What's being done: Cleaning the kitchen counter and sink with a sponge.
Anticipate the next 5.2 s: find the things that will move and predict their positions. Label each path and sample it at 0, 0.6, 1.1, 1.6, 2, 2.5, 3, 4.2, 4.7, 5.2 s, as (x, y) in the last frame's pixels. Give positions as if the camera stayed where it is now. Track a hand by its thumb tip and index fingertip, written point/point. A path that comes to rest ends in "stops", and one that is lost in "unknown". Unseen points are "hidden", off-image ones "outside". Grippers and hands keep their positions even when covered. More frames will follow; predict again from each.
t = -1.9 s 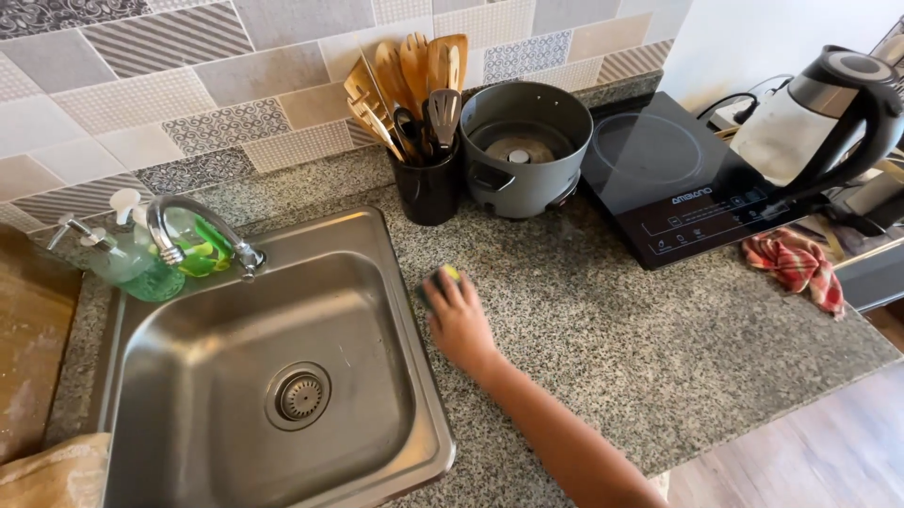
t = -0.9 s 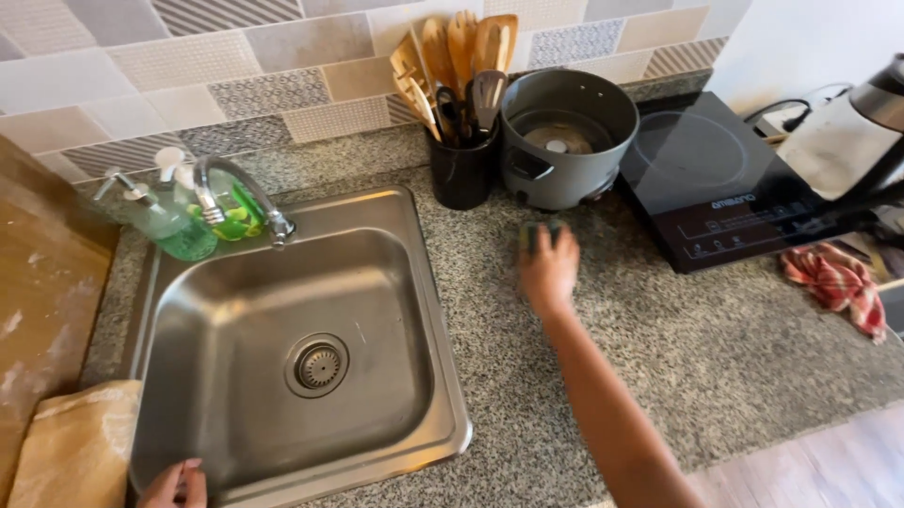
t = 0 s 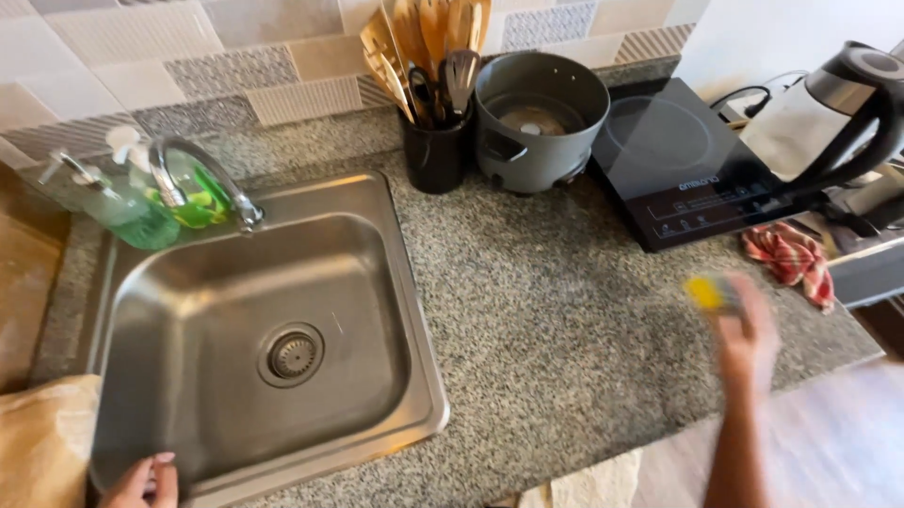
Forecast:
yellow and green sponge: (712, 294) (580, 377) (431, 311) (419, 354) (383, 241) (383, 214) (454, 425) (449, 434) outside outside
left hand: (164, 459)/(170, 447) (164, 458)/(169, 447) (170, 460)/(171, 452) (176, 464)/(179, 455) (172, 463)/(175, 456) (168, 459)/(174, 454) (166, 459)/(169, 448) (186, 461)/(187, 454) outside outside
right hand: (712, 316)/(718, 277) (589, 408)/(580, 361) (437, 337)/(422, 298) (434, 369)/(403, 363) (392, 255)/(369, 241) (389, 227)/(372, 209) (488, 434)/(447, 413) (439, 449)/(439, 413) outside outside

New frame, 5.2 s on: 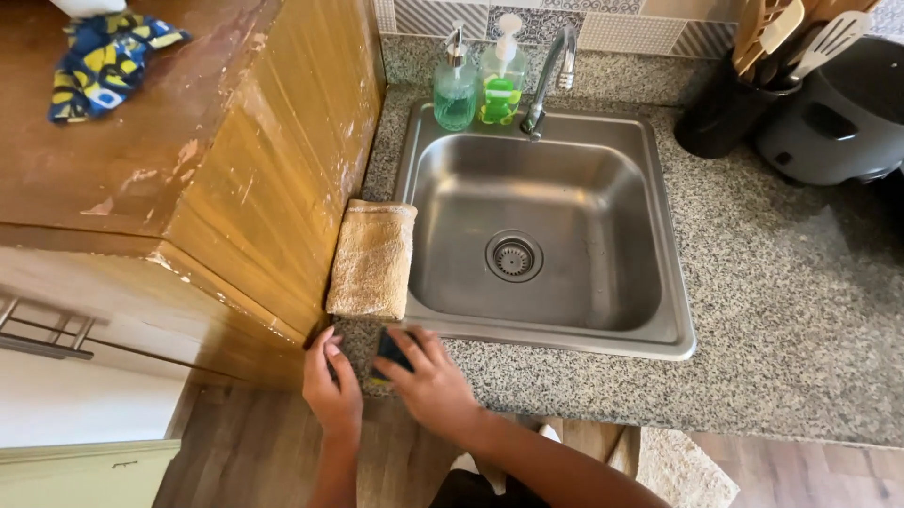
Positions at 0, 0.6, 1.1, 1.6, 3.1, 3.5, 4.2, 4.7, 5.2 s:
yellow and green sponge: (393, 354) (594, 341) (636, 342) (636, 344) (393, 261) (409, 263) (359, 257) (354, 318) (397, 338)
folded beige towel: (373, 260) (373, 260) (378, 237) (397, 140) stops
left hand: (330, 349)/(330, 331) (339, 344)/(335, 328) (406, 277)/(382, 236) (419, 176)/(402, 141) (318, 368)/(281, 358) (320, 369)/(283, 358) stops
right hand: (399, 377)/(376, 360) (592, 367)/(592, 339) (628, 362)/(629, 340) (629, 363)/(630, 338) (404, 274)/(387, 262) (415, 271)/(400, 251) (361, 276)/(357, 251) (361, 338)/(350, 314) (406, 356)/(387, 334)

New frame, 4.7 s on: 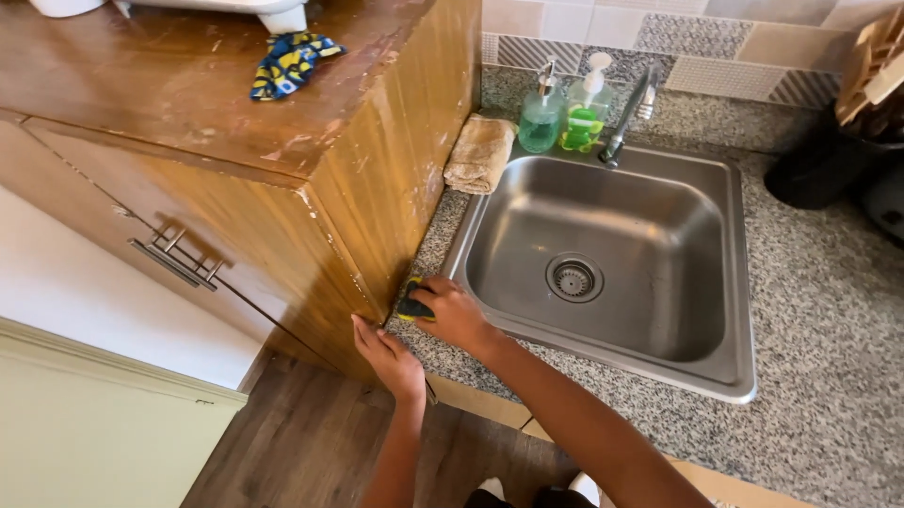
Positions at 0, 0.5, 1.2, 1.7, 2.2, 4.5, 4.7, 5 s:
yellow and green sponge: (414, 299) (447, 322) (585, 355) (650, 363) (682, 283) outside outside outside
left hand: (380, 332)/(355, 316) (380, 334)/(355, 317) (372, 338)/(348, 337) (376, 339)/(370, 339) (373, 338)/(377, 354) unknown
right hand: (417, 319)/(411, 295) (453, 341)/(439, 317) (591, 378)/(574, 348) (655, 385)/(640, 353) (704, 257)/(675, 261) outside outside outside

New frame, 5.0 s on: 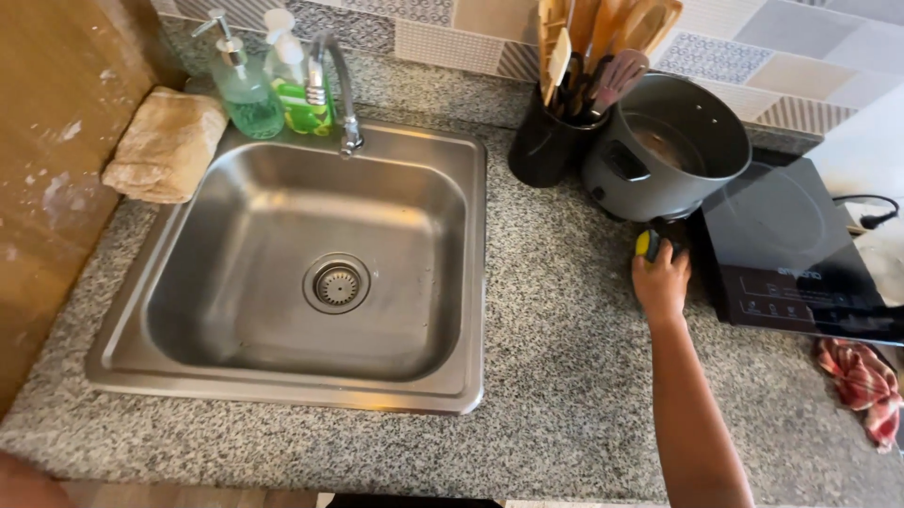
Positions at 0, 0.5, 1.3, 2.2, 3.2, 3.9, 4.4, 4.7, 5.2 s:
yellow and green sponge: (655, 247) (610, 240) (485, 206) (452, 163) (484, 285) (443, 243) (416, 215) (429, 231) (421, 274)
right hand: (641, 256)/(661, 243) (594, 254)/(618, 229) (475, 224)/(488, 191) (449, 177)/(443, 149) (473, 307)/(482, 297) (375, 387)/(377, 370) (409, 241)/(412, 213) (432, 252)/(431, 230) (426, 293)/(416, 266)

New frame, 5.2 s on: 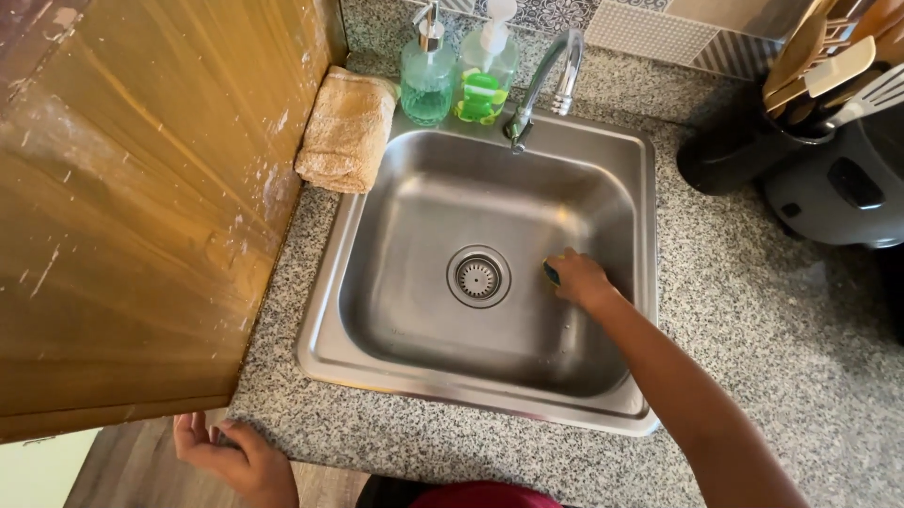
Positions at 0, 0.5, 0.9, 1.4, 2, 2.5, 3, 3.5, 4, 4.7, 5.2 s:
yellow and green sponge: (555, 272) (557, 321) (562, 364) (503, 360) (378, 324) (499, 222) (430, 252) (543, 216) (503, 200) (436, 187) (417, 182)
right hand: (561, 293)/(549, 263) (562, 337)/(554, 320) (549, 361)/(543, 359) (480, 347)/(493, 360) (379, 310)/(373, 302) (490, 229)/(504, 207) (430, 279)/(422, 251) (532, 213)/(558, 214) (507, 190)/(516, 199) (433, 187)/(438, 183) (432, 164)/(420, 170)

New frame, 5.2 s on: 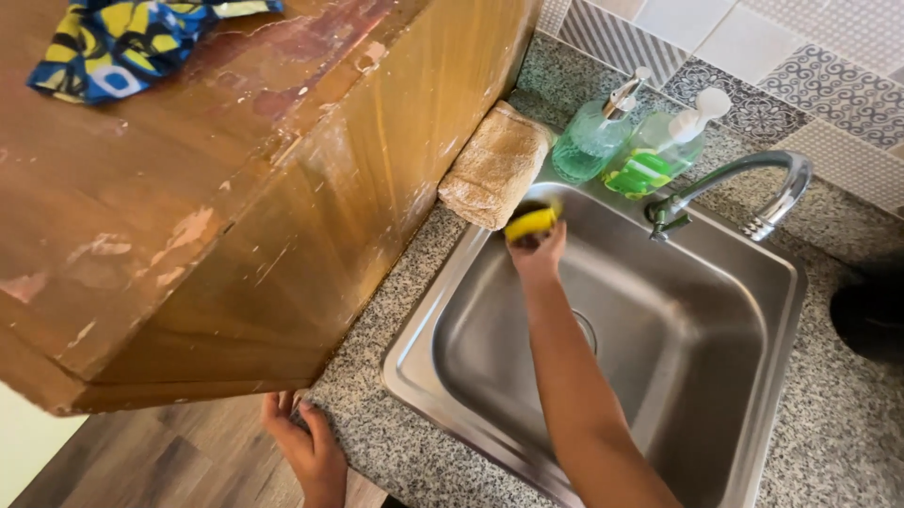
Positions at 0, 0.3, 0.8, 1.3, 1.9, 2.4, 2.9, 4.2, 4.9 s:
yellow and green sponge: (531, 224) (558, 208) (608, 233) (668, 271) (588, 261) (489, 267) (457, 363) (624, 327) (598, 295)
left hand: (305, 405)/(275, 385) (304, 406)/(276, 386) (301, 405)/(271, 385) (295, 407)/(266, 385) (295, 410)/(270, 385) (291, 412)/(268, 381) (292, 409)/(268, 379) (682, 218)/(648, 225) (640, 238)/(617, 251)
right hand: (554, 213)/(537, 214) (576, 211)/(559, 208) (611, 238)/(593, 231) (668, 279)/(644, 267) (595, 248)/(612, 266) (488, 258)/(494, 261) (452, 361)/(442, 344) (648, 309)/(621, 301) (619, 262)/(597, 275)

